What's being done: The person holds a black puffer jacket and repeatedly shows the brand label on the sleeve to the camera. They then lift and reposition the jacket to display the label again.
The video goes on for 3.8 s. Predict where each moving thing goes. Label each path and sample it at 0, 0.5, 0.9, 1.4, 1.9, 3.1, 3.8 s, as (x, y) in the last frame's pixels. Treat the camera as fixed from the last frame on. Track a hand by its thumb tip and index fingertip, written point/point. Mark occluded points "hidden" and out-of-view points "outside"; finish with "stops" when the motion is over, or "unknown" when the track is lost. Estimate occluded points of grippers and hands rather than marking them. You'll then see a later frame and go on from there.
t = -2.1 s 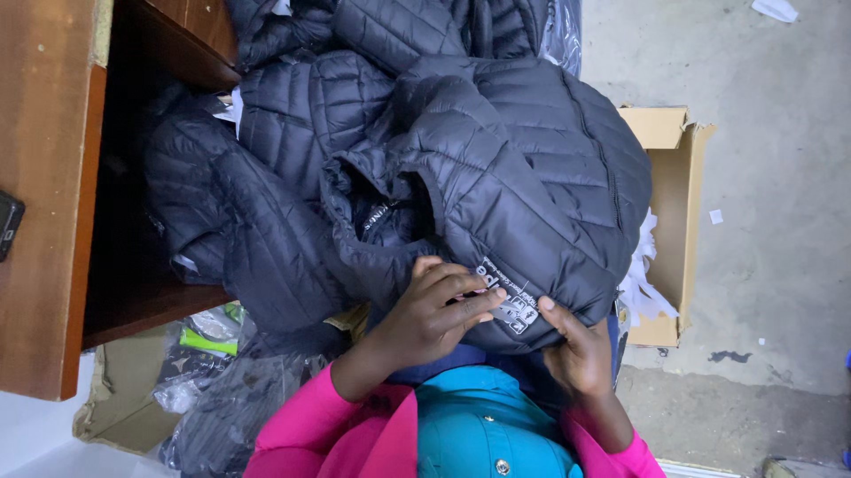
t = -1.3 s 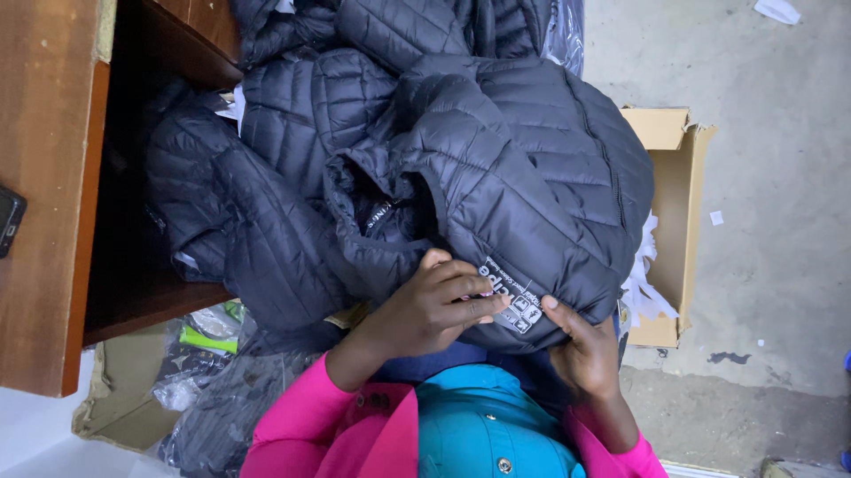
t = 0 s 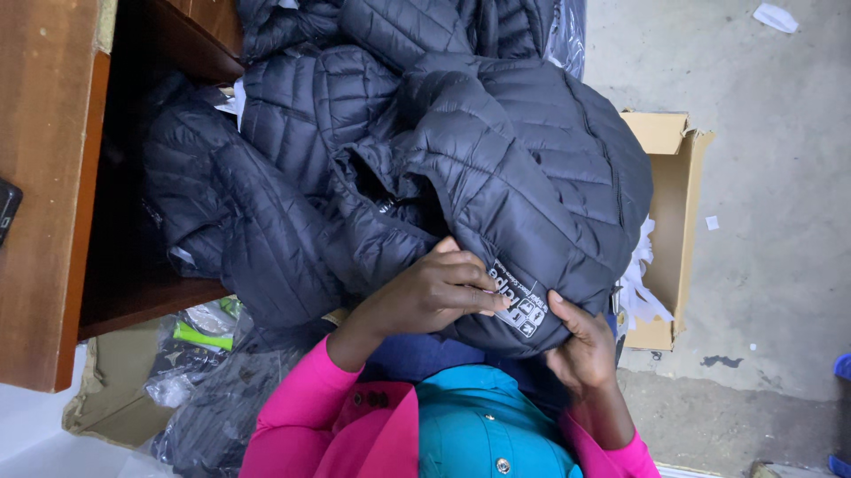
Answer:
right hand: (551, 302)/(544, 274) (549, 324)/(550, 307) (556, 303)/(566, 259) (560, 300)/(573, 261) (559, 302)/(572, 260) (555, 304)/(567, 269) (566, 304)/(575, 268)

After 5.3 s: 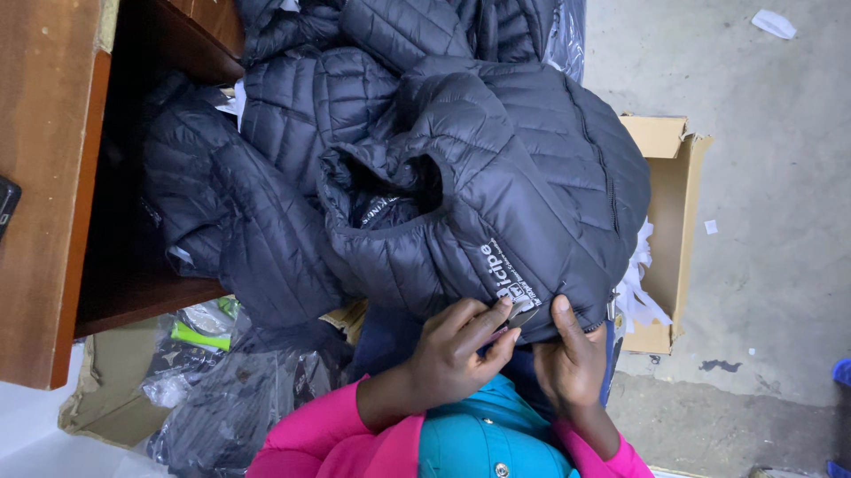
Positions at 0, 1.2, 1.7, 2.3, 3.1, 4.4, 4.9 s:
right hand: (564, 306)/(566, 269) (564, 307)/(572, 269) (549, 303)/(559, 263) (548, 301)/(575, 254) (548, 302)/(578, 257) (547, 302)/(579, 255) (545, 304)/(572, 260)

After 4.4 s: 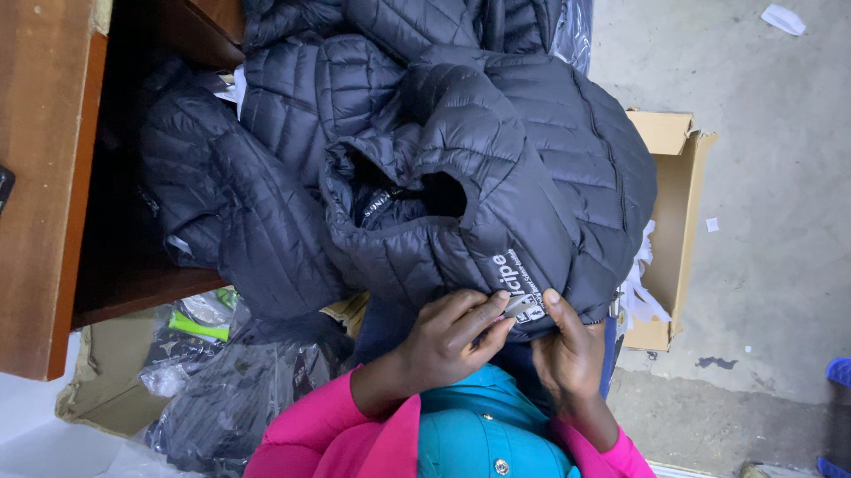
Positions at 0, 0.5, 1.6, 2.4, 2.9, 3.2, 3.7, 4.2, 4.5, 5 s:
small metal thread snips with pink handle: (509, 311) (508, 312) (508, 307) (491, 293) (481, 254) (504, 312) (513, 309) stops
left hand: (511, 329)/(506, 303) (512, 329)/(505, 304) (511, 325)/(504, 304) (502, 314)/(494, 286) (488, 270)/(485, 237) (513, 330)/(510, 297) (519, 326)/(516, 297) (520, 328)/(517, 297) (516, 327)/(516, 298) (518, 320)/(518, 297)
right hand: (553, 300)/(586, 253) (550, 302)/(578, 257) (551, 301)/(580, 256) (529, 316)/(536, 279) (543, 296)/(543, 265) (539, 290)/(542, 254) (542, 291)/(540, 281) (544, 292)/(558, 259) stops

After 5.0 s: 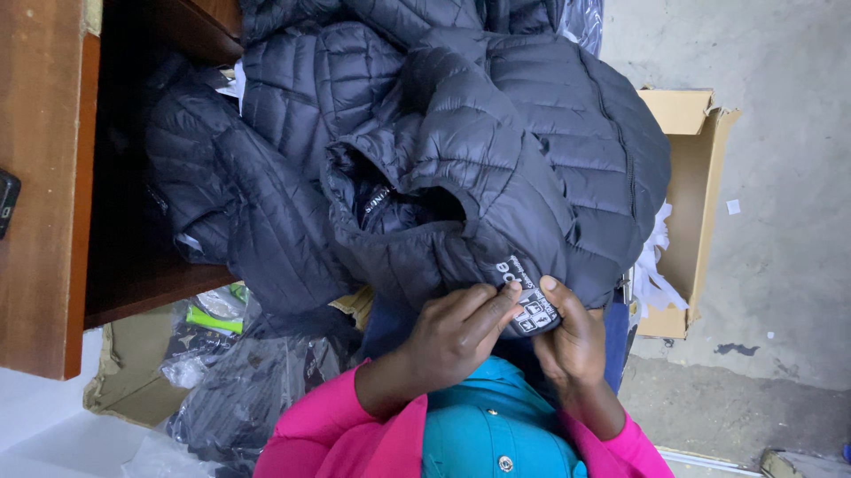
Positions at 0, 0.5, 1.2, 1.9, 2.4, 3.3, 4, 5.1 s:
small metal thread snips with pink handle: (517, 300) (514, 299) (500, 295) (500, 296) (501, 296) (500, 289) (503, 288) hidden
left hand: (522, 317)/(521, 294) (516, 312)/(523, 295) (507, 312)/(505, 287) (504, 312)/(507, 287) (507, 312)/(509, 288) (506, 303)/(515, 286) (507, 308)/(513, 284) (486, 402)/(533, 388)
right hand: (549, 287)/(571, 249) (549, 277)/(551, 270) (559, 282)/(536, 263) (542, 285)/(546, 258) (543, 289)/(546, 258) (544, 290)/(533, 266) (545, 294)/(538, 264) (542, 306)/(513, 327)

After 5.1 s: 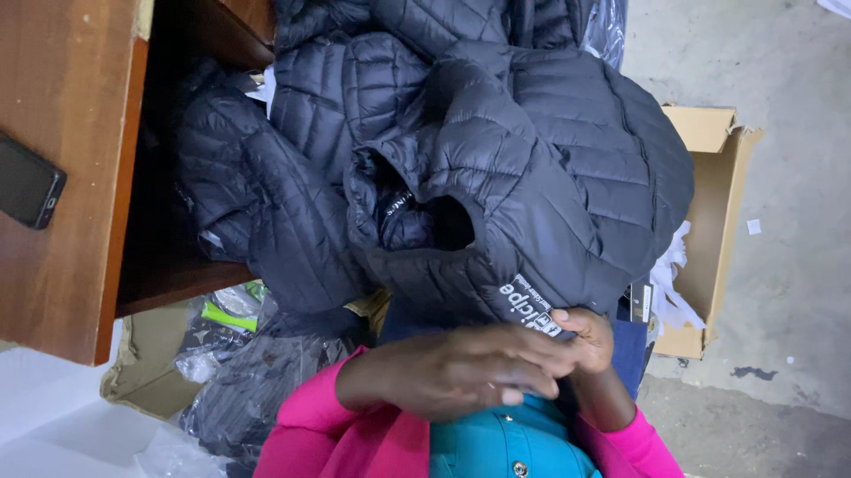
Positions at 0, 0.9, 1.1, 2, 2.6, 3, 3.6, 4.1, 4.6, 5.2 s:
small metal thread snips with pink handle: hidden (481, 285) (474, 283) (476, 284) (482, 295) (479, 294) (484, 294) (487, 290) (491, 291) (503, 310)
left hand: (509, 406)/(556, 396) (500, 316)/(515, 282) (491, 312)/(506, 286) (482, 312)/(503, 291) (480, 315)/(501, 293) (479, 314)/(494, 295) (483, 314)/(498, 296) (485, 305)/(503, 291) (487, 306)/(505, 282) (506, 331)/(507, 298)
right hand: (557, 319)/(527, 338) (563, 323)/(531, 286) (562, 325)/(529, 286) (565, 323)/(527, 282) (562, 323)/(529, 292) (559, 325)/(534, 286) (567, 330)/(540, 301) (561, 329)/(526, 296) (557, 335)/(528, 288) (567, 330)/(557, 278)

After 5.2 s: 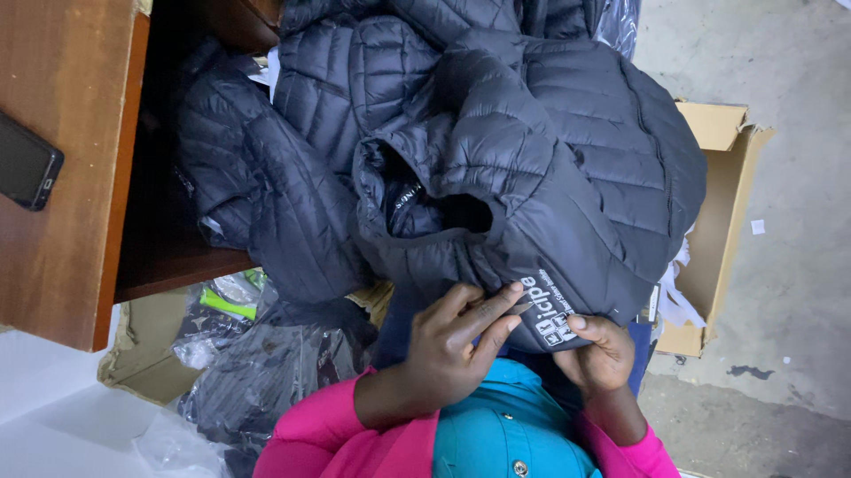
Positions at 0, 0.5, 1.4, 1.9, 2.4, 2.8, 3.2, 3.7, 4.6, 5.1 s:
left hand: (515, 327)/(519, 294) (520, 324)/(523, 292) (521, 322)/(523, 291) (520, 322)/(524, 290) (525, 325)/(528, 291) (518, 316)/(524, 292) (519, 306)/(526, 290) (522, 327)/(525, 300) stops

